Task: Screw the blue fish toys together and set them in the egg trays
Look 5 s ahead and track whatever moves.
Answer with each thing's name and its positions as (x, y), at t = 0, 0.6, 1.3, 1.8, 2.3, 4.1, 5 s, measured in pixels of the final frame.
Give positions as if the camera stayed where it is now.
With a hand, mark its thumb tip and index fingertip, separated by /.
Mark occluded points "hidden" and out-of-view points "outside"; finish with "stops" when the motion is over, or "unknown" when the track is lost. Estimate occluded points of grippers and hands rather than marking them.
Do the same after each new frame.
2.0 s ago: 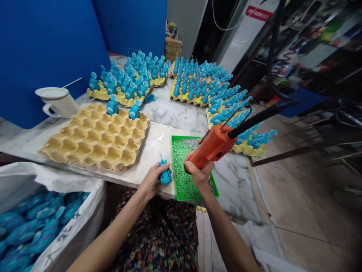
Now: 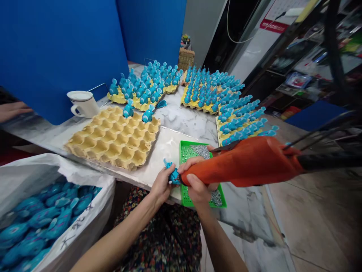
orange electric screwdriver: (242, 163) (247, 164) (232, 167) (219, 161) (207, 152) (223, 149) (209, 140)
blue fish toy: (173, 174) (173, 174) (173, 174) (172, 173) (174, 184) hidden hidden
blue fish toy: (128, 110) (128, 110) (128, 110) (128, 110) (128, 110) (130, 100) (171, 176)
left hand: (178, 165)/(177, 167) (177, 163)/(176, 167) (178, 164)/(177, 167) (181, 166)/(179, 168) (177, 171)/(178, 175) (141, 102)/(138, 102) (177, 170)/(176, 171)
right hand: (188, 173)/(186, 171) (189, 173)/(190, 171) (182, 174)/(183, 172) (178, 176)/(182, 173) (177, 176)/(178, 173) (196, 165)/(196, 164) (189, 152)/(194, 149)

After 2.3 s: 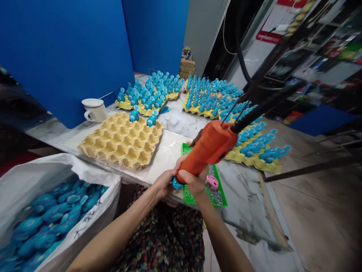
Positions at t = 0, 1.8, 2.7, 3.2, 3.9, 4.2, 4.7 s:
orange electric screwdriver: (206, 150) (221, 148) (209, 141) (210, 143) (216, 143) (208, 146) (224, 135)
blue fish toy: (134, 115) (138, 106) (174, 174) (175, 176) (177, 177) (176, 177) (171, 176)
left hand: (180, 171)/(180, 175) (147, 107)/(144, 107) (180, 169)/(179, 171) (183, 171)/(182, 173) (183, 173)/(183, 175) (182, 172)/(182, 176) (179, 171)/(180, 173)
right hand: (180, 171)/(181, 169) (197, 163)/(197, 162) (191, 152)/(195, 150) (190, 152)/(193, 153) (184, 155)/(188, 151) (181, 158)/(186, 154) (191, 152)/(191, 152)

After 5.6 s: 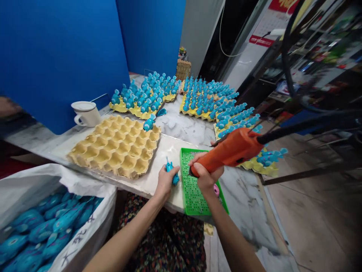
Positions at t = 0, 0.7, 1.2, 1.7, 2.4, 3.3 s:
orange electric screwdriver: (226, 152) (208, 149) (211, 150) (229, 154) (210, 154) (211, 156)
right hand: (195, 161)/(198, 158) (189, 159)/(193, 159) (191, 161)/(193, 162) (191, 166)/(194, 164) (181, 169)/(186, 167) (190, 167)/(191, 167)

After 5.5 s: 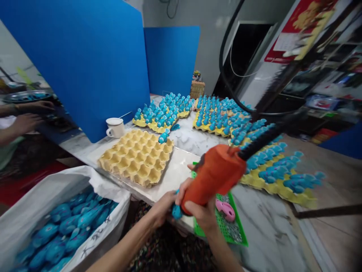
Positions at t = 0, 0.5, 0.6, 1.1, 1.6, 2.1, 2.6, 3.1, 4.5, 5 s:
orange electric screwdriver: (214, 177) (228, 177) (228, 177) (235, 170) (229, 166) (232, 171) (230, 161) (224, 165) (223, 167) (240, 163)
blue fish toy: (163, 138) (163, 138) (163, 138) (164, 127) (187, 184) (190, 195) (189, 199) (188, 198) (187, 201) (178, 202)
right hand: (184, 199)/(184, 191) (205, 190)/(208, 176) (203, 192)/(203, 188) (210, 182)/(213, 182) (210, 176)/(214, 173) (211, 178)/(214, 179) (207, 173)/(211, 173) (204, 174)/(208, 175) (193, 178)/(198, 176) (200, 181)/(199, 180)

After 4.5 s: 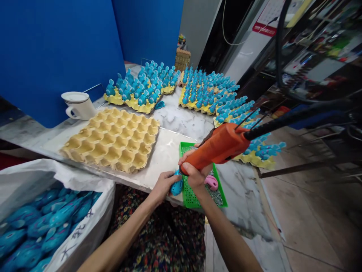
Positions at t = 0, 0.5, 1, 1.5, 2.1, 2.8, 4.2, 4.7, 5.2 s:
orange electric screwdriver: (215, 148) (235, 143) (212, 152) (238, 152) (220, 157) (221, 148) (223, 162) (212, 158) (216, 156)
blue fish toy: (177, 184) (168, 187) (169, 177) (173, 172) (174, 171) (175, 175) hidden (176, 180) hidden
left hand: (182, 175)/(179, 182) (177, 179)/(175, 183) (178, 170)/(173, 171) (180, 164)/(173, 166) (182, 163)/(175, 165) (184, 168)/(178, 169) unknown
right hand: (184, 162)/(188, 159) (192, 165)/(190, 164) (190, 163)/(193, 162) (198, 163)/(199, 165) (184, 169)/(187, 168) (191, 167)/(192, 167) (184, 173)/(186, 170) (180, 177)/(181, 174) (190, 179)/(191, 170)

